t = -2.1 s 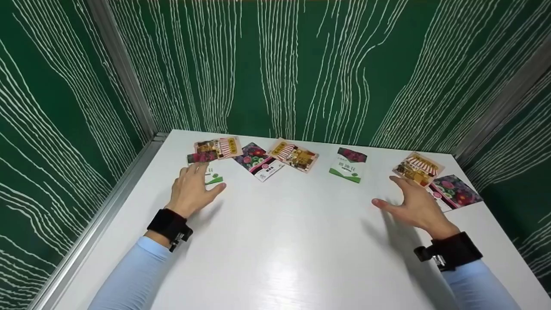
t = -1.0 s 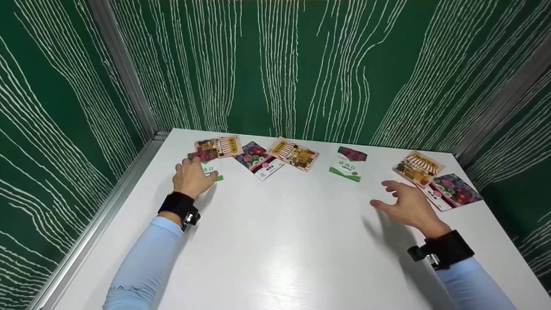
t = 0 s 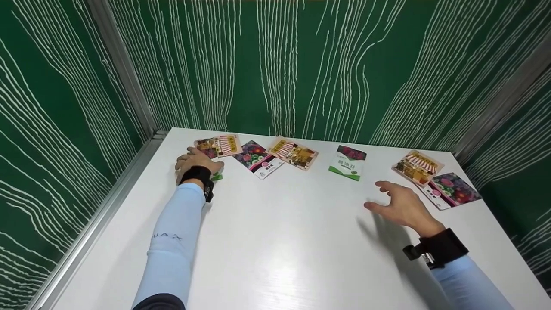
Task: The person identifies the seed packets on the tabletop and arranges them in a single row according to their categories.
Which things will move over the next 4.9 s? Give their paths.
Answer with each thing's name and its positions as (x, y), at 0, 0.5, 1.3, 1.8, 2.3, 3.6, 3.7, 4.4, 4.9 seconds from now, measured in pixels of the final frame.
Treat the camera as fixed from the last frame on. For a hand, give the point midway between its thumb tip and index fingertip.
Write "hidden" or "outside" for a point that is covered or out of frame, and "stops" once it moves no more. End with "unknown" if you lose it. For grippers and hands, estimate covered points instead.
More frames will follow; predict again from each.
green and white seed packet: (206, 165) (203, 166) (206, 164) (197, 161) (181, 170) (174, 203) (173, 204) (174, 209) (174, 210)
left hand: (215, 153) (211, 159) (211, 162) (198, 153) (178, 161) (174, 198) (174, 200) (175, 212) (175, 210)
right hand: (382, 191) (381, 190) (382, 191) (386, 195) (387, 196) (391, 195) (392, 193) (385, 190) (385, 175)

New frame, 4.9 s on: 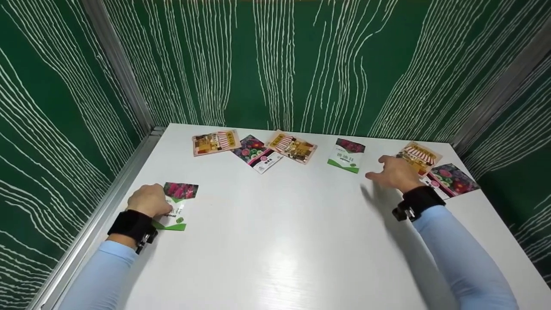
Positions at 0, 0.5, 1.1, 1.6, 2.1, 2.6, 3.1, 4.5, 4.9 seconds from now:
green and white seed packet: (346, 155) (346, 155) (346, 155) (346, 154) (346, 154) (345, 149) (346, 146) (294, 171) (285, 174)
left hand: (175, 205) (179, 199) (222, 182) (230, 183) (236, 187) (242, 188) (253, 182) (291, 166) (286, 163)
right hand: (384, 167) (379, 152) (364, 150) (358, 149) (360, 153) (364, 153) (364, 150) (307, 181) (303, 185)

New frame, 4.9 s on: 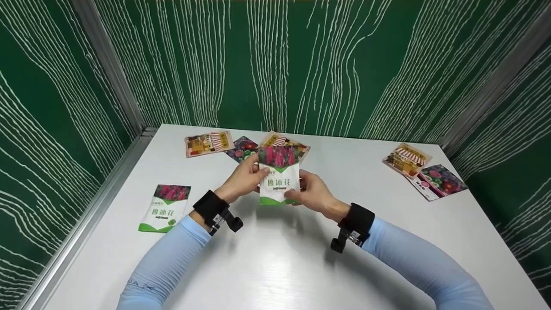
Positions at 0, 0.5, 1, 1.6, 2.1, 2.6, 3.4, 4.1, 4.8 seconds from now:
green and white seed packet: (279, 175) (250, 185) (223, 193) (210, 204) (208, 209) stops
left hand: (280, 164) (253, 172) (226, 178) (212, 194) (209, 201) (207, 196) (218, 188) (222, 177) (217, 176)
right hand: (296, 186) (310, 191) (317, 189) (319, 186) (322, 184) (321, 188) (327, 186) (351, 169) (383, 163)

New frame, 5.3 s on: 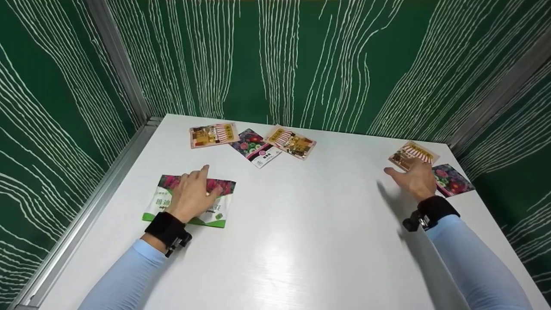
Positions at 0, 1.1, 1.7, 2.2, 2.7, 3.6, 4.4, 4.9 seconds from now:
purple flower seed packet: (445, 181) (444, 181) (438, 188) (443, 192) (433, 179) (413, 154) (354, 157) (321, 169)
left hand: (224, 175) (233, 176) (230, 177) (228, 178) (229, 179) (237, 174) (270, 172) (286, 174)
right hand: (408, 164) (452, 183) (461, 186) (462, 189) unknown

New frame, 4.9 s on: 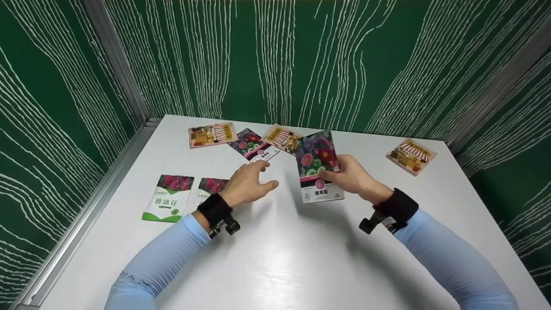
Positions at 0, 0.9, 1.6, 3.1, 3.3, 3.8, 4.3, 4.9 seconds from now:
purple flower seed packet: (319, 167) (284, 184) (257, 201) (255, 208) stops
left hand: (284, 172) (280, 175) (258, 186) (254, 194) (255, 189) (265, 165) (278, 163) (280, 179)
right hand: (330, 170) (303, 179) (313, 186) (318, 193) (318, 191) (314, 182) (299, 167) (295, 159)

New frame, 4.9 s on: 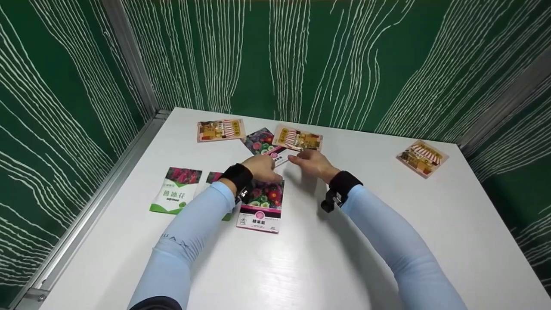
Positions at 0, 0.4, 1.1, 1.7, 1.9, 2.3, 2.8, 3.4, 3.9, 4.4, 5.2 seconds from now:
purple flower seed packet: (267, 147) (271, 149) (270, 146) (262, 150) (258, 145) (272, 149) (297, 177) (309, 207) (308, 212) stops
left hand: (287, 176) (289, 179) (288, 163) (254, 142) (249, 132) (271, 136) (296, 170) (303, 198) (300, 197) (301, 197) (298, 181)
right hand: (303, 157) (301, 156) (298, 152) (287, 152) (283, 154) (294, 145) (321, 172) (333, 203) (334, 208) (334, 208) (322, 151)

